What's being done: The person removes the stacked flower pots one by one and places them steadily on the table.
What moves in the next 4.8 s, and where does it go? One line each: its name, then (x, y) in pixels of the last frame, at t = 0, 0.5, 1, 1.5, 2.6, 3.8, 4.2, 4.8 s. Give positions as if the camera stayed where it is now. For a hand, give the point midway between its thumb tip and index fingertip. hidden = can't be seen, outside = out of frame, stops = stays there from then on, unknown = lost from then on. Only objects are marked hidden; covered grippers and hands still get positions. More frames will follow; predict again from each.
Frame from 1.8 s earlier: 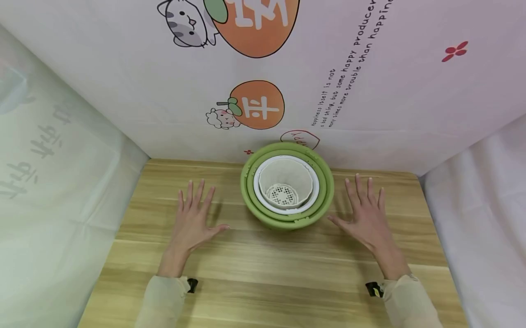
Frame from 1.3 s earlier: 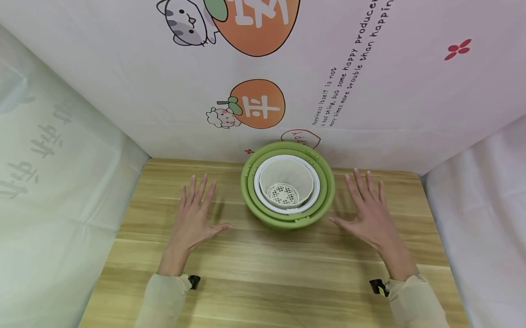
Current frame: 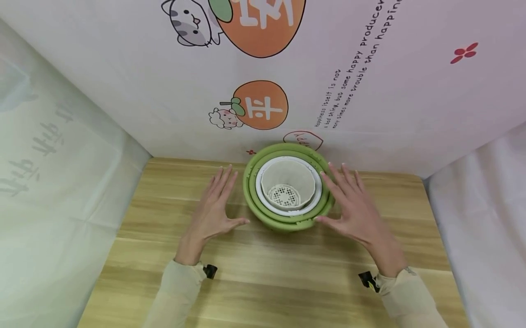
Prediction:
cream faceted flower pot: (288, 184) (288, 184) (288, 184) (288, 184) (289, 185) (292, 182) (294, 180) (295, 175)
left hand: (249, 197) (262, 196) (265, 192) (268, 188) (269, 181) stops

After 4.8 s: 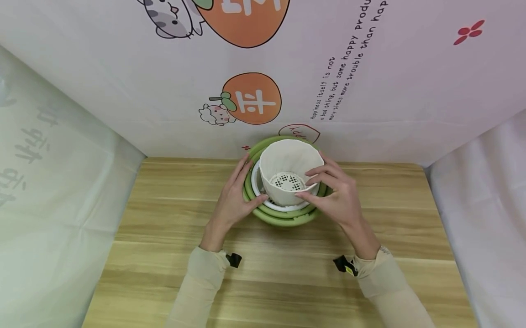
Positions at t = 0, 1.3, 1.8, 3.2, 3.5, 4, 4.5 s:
cream faceted flower pot: (291, 171) (297, 161) (304, 155) (331, 147) (338, 144) (348, 143) (361, 140)
right hand: (308, 192) (316, 178) (323, 172) (349, 165) (354, 162) (364, 162) (374, 160)

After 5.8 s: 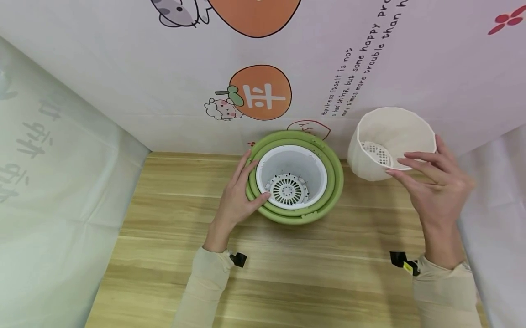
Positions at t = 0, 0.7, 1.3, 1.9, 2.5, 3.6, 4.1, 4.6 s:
cream faceted flower pot: (391, 143) (395, 149) (395, 156) (397, 158) (397, 162) (393, 168) stops
right hand: (402, 161) (405, 166) (403, 170) (406, 174) (407, 177) (403, 184) (400, 187) (400, 187)

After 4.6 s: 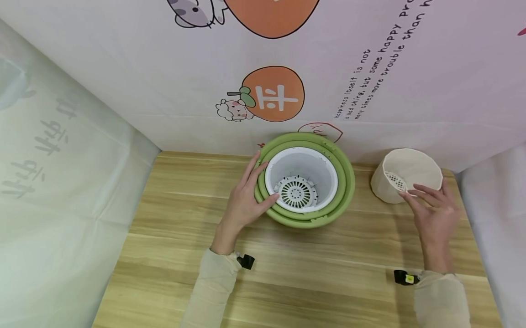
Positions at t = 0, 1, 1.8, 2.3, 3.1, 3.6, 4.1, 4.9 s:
right hand: (414, 193) (414, 190) (412, 184) (409, 180) (394, 177) (379, 174) (369, 175) (352, 181)

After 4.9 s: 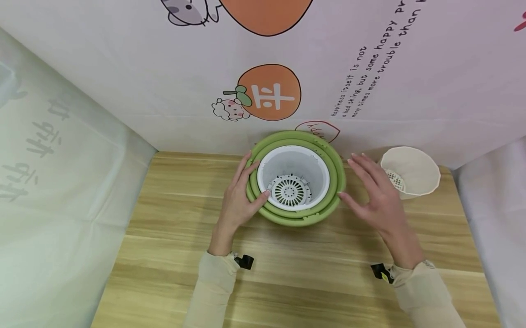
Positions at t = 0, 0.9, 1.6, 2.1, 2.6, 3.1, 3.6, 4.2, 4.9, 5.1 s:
right hand: (350, 179) (334, 184) (321, 188) (315, 191) (314, 193) (320, 200) (320, 199) (322, 205) (321, 212) (321, 212)

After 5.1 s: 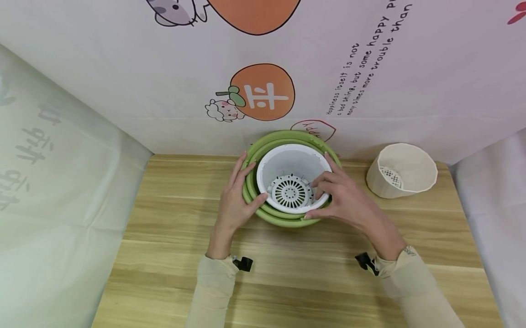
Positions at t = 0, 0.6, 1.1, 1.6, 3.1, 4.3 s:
white round-rimmed flower pot: (294, 179) (297, 175) (296, 174) (297, 173) (300, 167) (304, 159)
right hand: (318, 212) (318, 209) (319, 208) (320, 207) (322, 199) (332, 191)

